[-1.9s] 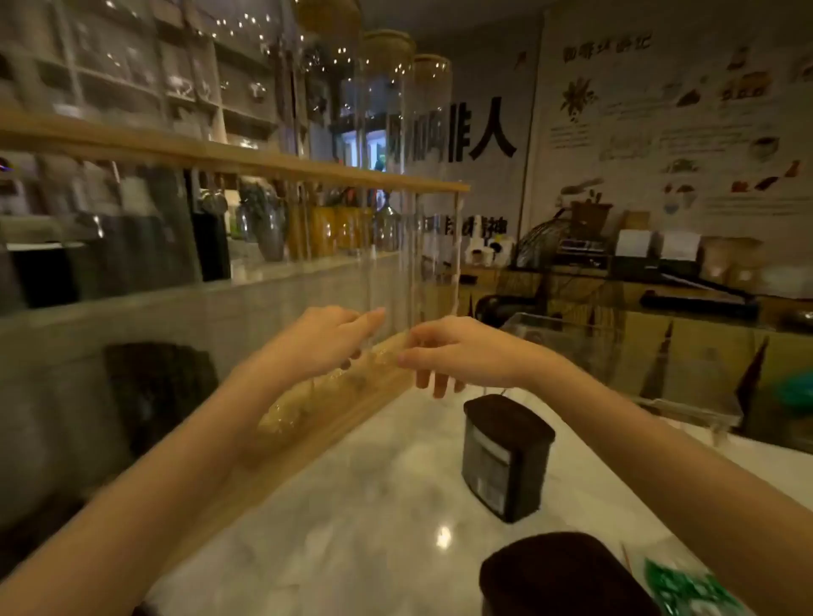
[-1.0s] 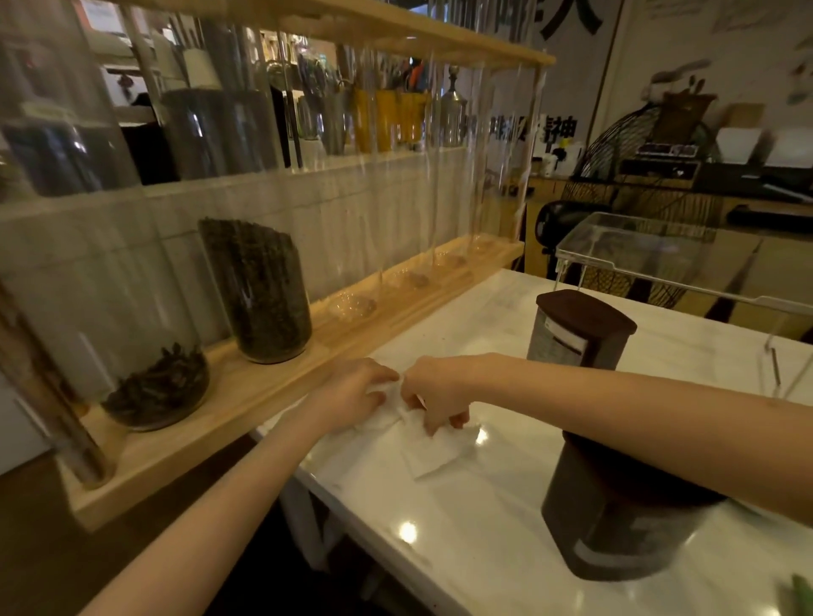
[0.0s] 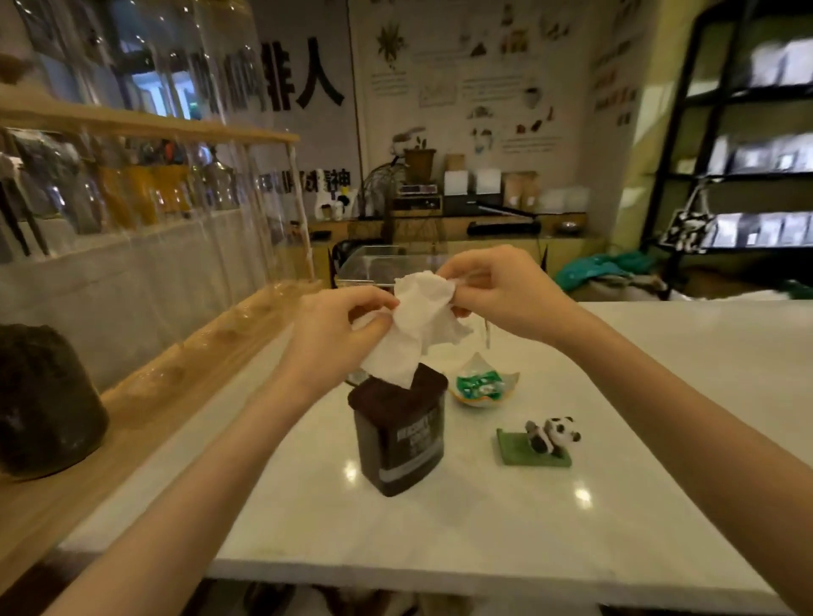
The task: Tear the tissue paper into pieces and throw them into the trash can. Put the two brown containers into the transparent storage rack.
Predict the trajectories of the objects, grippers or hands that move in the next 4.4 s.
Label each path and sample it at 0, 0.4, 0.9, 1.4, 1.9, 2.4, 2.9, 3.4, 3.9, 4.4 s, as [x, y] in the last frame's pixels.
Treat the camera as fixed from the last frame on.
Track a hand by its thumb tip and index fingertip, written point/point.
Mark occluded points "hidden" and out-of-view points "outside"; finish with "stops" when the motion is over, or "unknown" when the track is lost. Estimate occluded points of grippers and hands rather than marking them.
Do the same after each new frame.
white tissue paper: [414, 324] [739, 504] outside outside outside outside outside hidden hidden hidden
brown Hershey's cocoa container: [400, 429] [400, 429] [400, 429] [400, 429] [400, 429] [400, 429] [400, 429] [400, 429] [402, 425] [396, 402]
left hand: [392, 311]/[404, 297] [659, 451]/[663, 432] outside outside outside outside outside [455, 447]/[421, 378] [404, 476]/[386, 414] [401, 441]/[382, 388]
right hand: [446, 290]/[428, 285] [750, 440]/[714, 446] outside outside outside outside outside [502, 417]/[488, 408] [440, 402]/[429, 427] [435, 358]/[414, 378]

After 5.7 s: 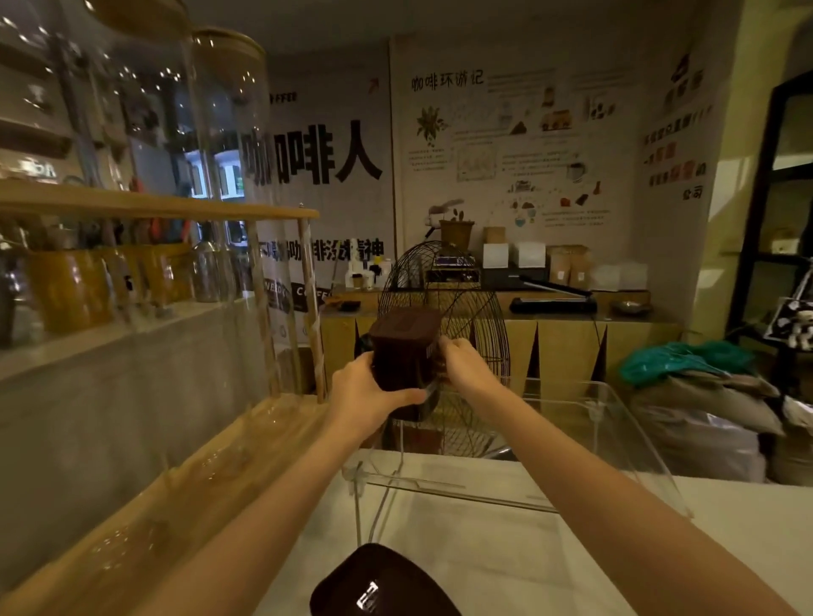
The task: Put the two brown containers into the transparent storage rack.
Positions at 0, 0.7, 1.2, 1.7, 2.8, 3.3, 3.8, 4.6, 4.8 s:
brown Hershey's cocoa container: [384, 588] [384, 588] [384, 588] [394, 594] [438, 408] [469, 372] [472, 388] [470, 371] [471, 371]
left hand: [431, 394]/[395, 358] [434, 396]/[395, 364] [418, 431]/[403, 367] outside/[390, 577] [488, 499]/[406, 328] [485, 385]/[469, 335] [482, 388]/[467, 351] [471, 362]/[459, 348] [467, 360]/[454, 348]
right hand: [442, 334]/[436, 346] [439, 372]/[433, 359] [490, 575]/[459, 521] outside/[414, 604] [472, 520]/[476, 405] [478, 412]/[490, 351] [478, 413]/[491, 368] [491, 416]/[492, 383] [488, 419]/[487, 382]

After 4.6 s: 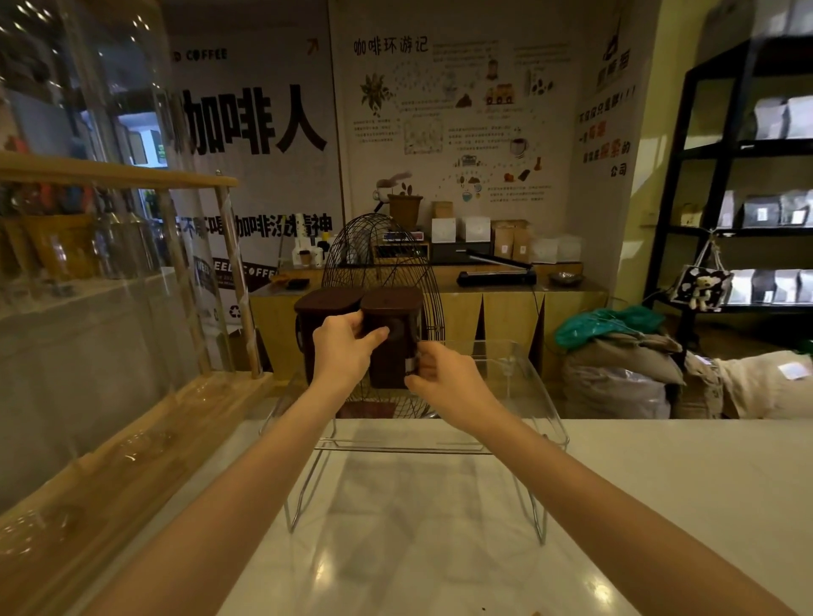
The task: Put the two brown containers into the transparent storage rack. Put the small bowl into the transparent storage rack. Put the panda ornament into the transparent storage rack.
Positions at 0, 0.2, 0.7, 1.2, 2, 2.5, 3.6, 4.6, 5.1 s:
small orange-rimmed bowl of green candies: outside outside outside outside outside [522, 390] [492, 356] [486, 351] [486, 351]
left hand: [386, 326]/[377, 314] [382, 324]/[373, 313] [399, 342]/[383, 308] outside/[503, 615] outside [490, 391]/[499, 405] [481, 357]/[480, 372] [534, 426]/[524, 381] outside
right hand: [405, 375]/[408, 345] [402, 378]/[404, 344] [476, 488]/[449, 458] outside [616, 562]/[590, 574] [563, 344]/[559, 356] [517, 333]/[513, 323] [678, 601]/[638, 531] outside

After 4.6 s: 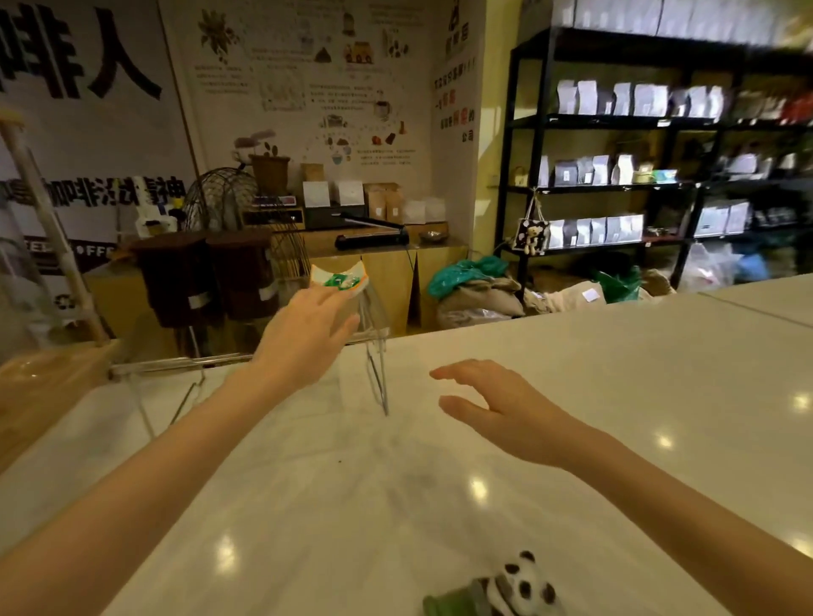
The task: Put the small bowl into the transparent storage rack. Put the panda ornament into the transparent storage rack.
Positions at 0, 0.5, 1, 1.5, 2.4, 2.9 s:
panda ornament on a green base: [506, 593] [506, 593] [496, 601] [435, 466] [348, 296] [349, 300]
left hand: [358, 314]/[353, 286] outside/[451, 534] outside/[462, 614] [413, 510]/[412, 472] [326, 304]/[330, 291] [329, 307]/[331, 296]
right hand: [439, 392]/[424, 365] [509, 605]/[482, 538] [499, 599]/[487, 570] [438, 447]/[438, 424] [346, 277]/[354, 267] [346, 281]/[359, 269]

